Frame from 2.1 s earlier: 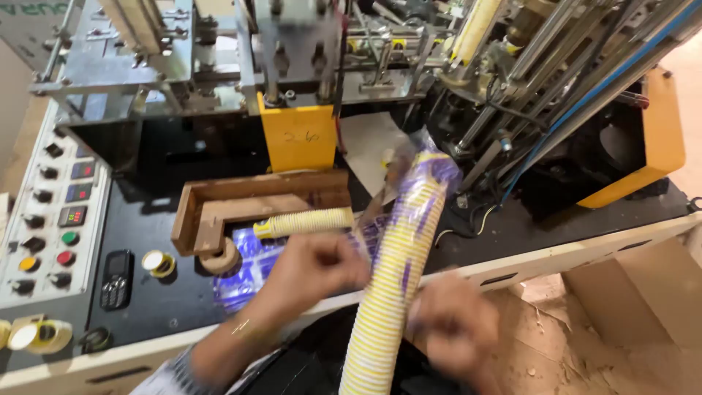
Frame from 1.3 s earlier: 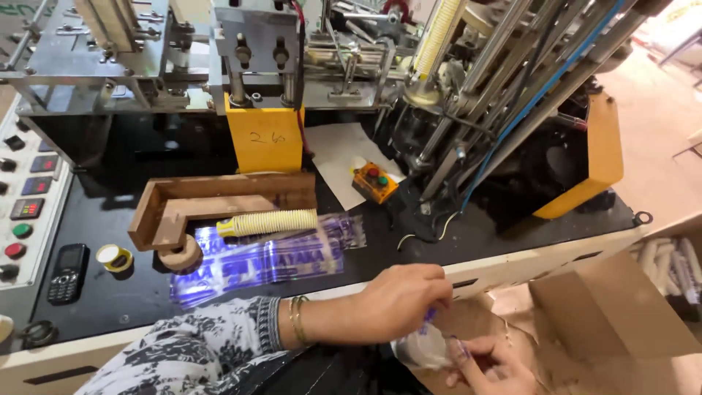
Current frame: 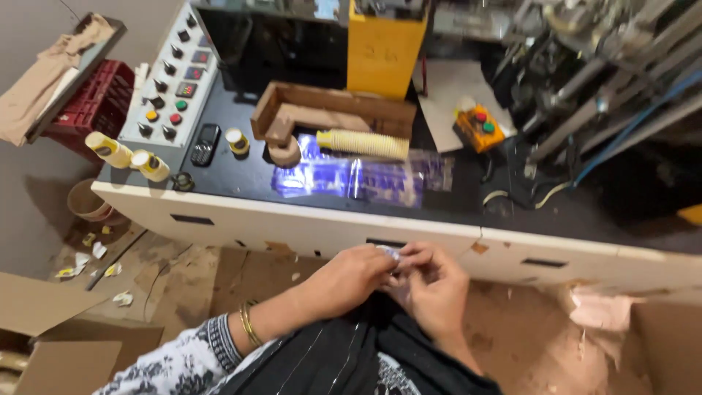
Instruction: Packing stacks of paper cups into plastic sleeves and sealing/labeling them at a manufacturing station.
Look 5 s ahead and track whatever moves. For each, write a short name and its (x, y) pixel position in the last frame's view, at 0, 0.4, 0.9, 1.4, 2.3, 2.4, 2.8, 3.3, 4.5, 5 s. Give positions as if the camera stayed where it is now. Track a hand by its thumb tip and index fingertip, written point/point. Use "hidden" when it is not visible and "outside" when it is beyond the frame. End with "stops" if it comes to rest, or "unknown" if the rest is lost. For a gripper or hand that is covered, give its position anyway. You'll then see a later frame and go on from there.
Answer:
stack of yellow paper cups: (391, 266) (322, 259) (294, 285) (265, 273) (250, 285) (255, 288) (223, 286) (135, 306) hidden hidden
clear plastic sleeve with purple print: (394, 267) (324, 257) (297, 281) (268, 268) (253, 286) (259, 285) (227, 282) (137, 303) hidden hidden
left hand: (386, 272)/(395, 267) (322, 251)/(322, 239) (298, 273)/(301, 270) (268, 276)/(271, 273) (256, 286)/(259, 274) (253, 283)/(256, 274) (201, 275)/(201, 266) (141, 321)/(120, 310) outside outside
right hand: (406, 268)/(407, 264) (332, 263)/(338, 255) (304, 276)/(306, 270) (269, 282)/(271, 277) (258, 279)/(253, 273) (270, 273)/(269, 262) (252, 287)/(258, 285) (213, 290)/(198, 279) unknown

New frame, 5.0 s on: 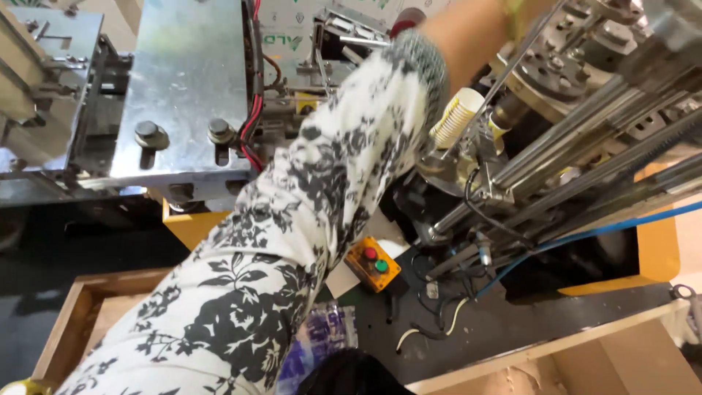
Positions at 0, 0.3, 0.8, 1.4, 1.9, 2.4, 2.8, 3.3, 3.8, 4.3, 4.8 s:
long stack of yellow paper cups: (500, 103) (483, 164) (228, 284) (196, 289) (188, 289) (192, 295) (192, 295) (192, 295) (192, 295) (189, 299) (175, 301)
stack of yellow paper cups: (227, 325) (227, 325) (227, 325) (227, 325) (227, 325) (246, 332) (257, 340) (210, 349) stops
short stack of yellow paper cups: hidden hidden hidden hidden (309, 282) (336, 314) (328, 320) hidden hidden hidden hidden
left hand: (557, 39)/outside (432, 200)/(450, 153) (146, 304)/(162, 281) (244, 301)/(239, 275) (256, 298)/(251, 275) (209, 353)/(217, 321) (214, 351)/(219, 317) (331, 327)/(336, 302) (326, 329)/(329, 302) (274, 313)/(273, 294) (250, 303)/(263, 287)

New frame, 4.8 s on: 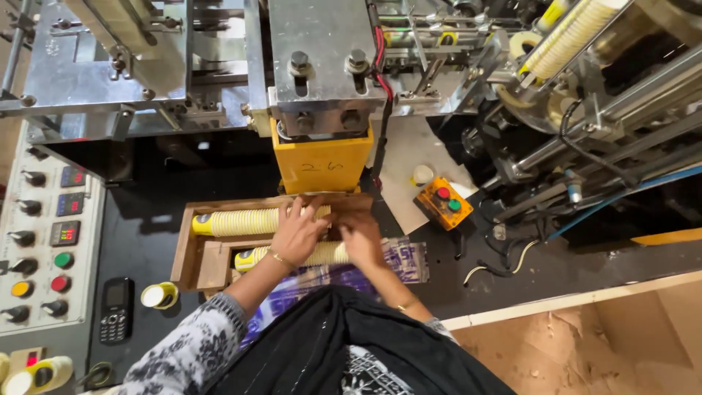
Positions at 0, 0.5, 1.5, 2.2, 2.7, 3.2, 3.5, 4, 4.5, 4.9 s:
clear plastic sleeve with purple print: hidden hidden (315, 294) (311, 292) (325, 282) (305, 289) (305, 293) (309, 283) (263, 231) (284, 264)
left hand: (320, 229)/(331, 214) (289, 309)/(293, 292) (290, 287)/(287, 289) (289, 300)/(291, 297) (261, 283)/(262, 282) (266, 277)/(269, 274) (287, 283)/(287, 276) (280, 263)/(285, 259) (156, 229)/(167, 215) (217, 251)/(222, 246)
right hand: (344, 227)/(341, 218) (359, 305)/(354, 284) (338, 306)/(343, 287) (324, 288)/(326, 285) (390, 270)/(384, 263) (333, 276)/(338, 262) (296, 304)/(308, 251) (304, 285)/(323, 234) (333, 262)/(331, 261) (316, 276)/(327, 244)

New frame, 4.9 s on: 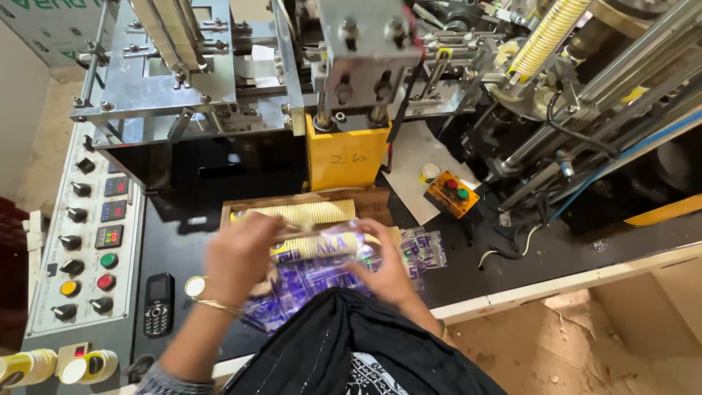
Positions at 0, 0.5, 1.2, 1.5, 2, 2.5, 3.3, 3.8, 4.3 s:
clear plastic sleeve with purple print: (324, 241) (306, 241) (359, 256) (354, 268) (428, 320) (507, 370) (516, 387) (451, 354) (396, 330)
left hand: (271, 226)/(277, 221) (219, 245)/(220, 229) (238, 251)/(245, 253) (234, 269)/(248, 276) (371, 331)/(362, 325) (513, 391)/(491, 384) (501, 354)/(490, 355) (431, 350)/(439, 334) (389, 329)/(390, 316)
right hand: (348, 257)/(357, 228) (401, 239)/(387, 224) (481, 230)/(469, 243) (474, 238)/(465, 249) (505, 315)/(500, 323) (522, 375)/(517, 360) (541, 390)/(540, 391) (458, 341)/(458, 307) (406, 319)/(404, 314)

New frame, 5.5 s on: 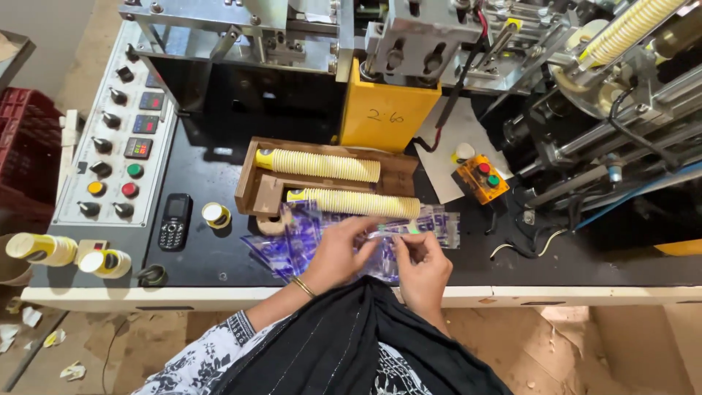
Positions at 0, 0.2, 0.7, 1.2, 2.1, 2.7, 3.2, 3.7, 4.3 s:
clear plastic sleeve with purple print: (383, 248) (381, 244) (383, 237) (371, 237) (375, 237) (364, 232) (386, 234) (385, 240) (400, 251)
left hand: (378, 244)/(381, 219) (373, 236)/(378, 222) (375, 229)/(376, 223) (367, 220)/(361, 214) (371, 216)/(362, 217) (353, 197)/(346, 199) (369, 218)/(373, 212) (378, 233)/(377, 226) (361, 229)/(360, 226)
right hand: (397, 239)/(404, 241) (396, 239)/(403, 228) (393, 231)/(392, 228) (384, 241)/(380, 240) (385, 229)/(386, 229) (383, 240)/(383, 240) (400, 224)/(404, 226) (388, 224)/(396, 227) (426, 249)/(425, 249)

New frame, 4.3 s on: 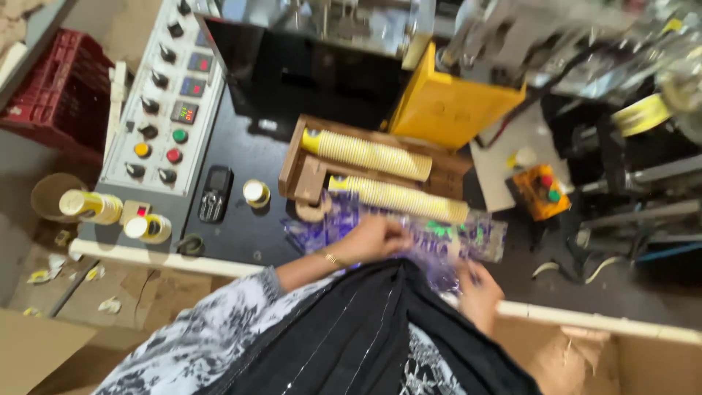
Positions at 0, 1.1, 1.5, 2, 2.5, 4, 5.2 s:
long stack of yellow paper cups: hidden (362, 156) (343, 211) (444, 312) outside outside outside
clear plastic sleeve with purple print: (437, 263) (393, 236) (433, 245) (511, 262) (553, 276) outside outside
left hand: (401, 236)/(399, 231) (304, 143)/(315, 129) (339, 130)/(356, 115) (487, 208)/(496, 179) (520, 306)/(517, 244) outside outside
right hand: (463, 265)/(462, 264) (415, 203)/(413, 209) (412, 305)/(403, 309) (553, 223)/(576, 233) (544, 290)/(563, 300) outside outside

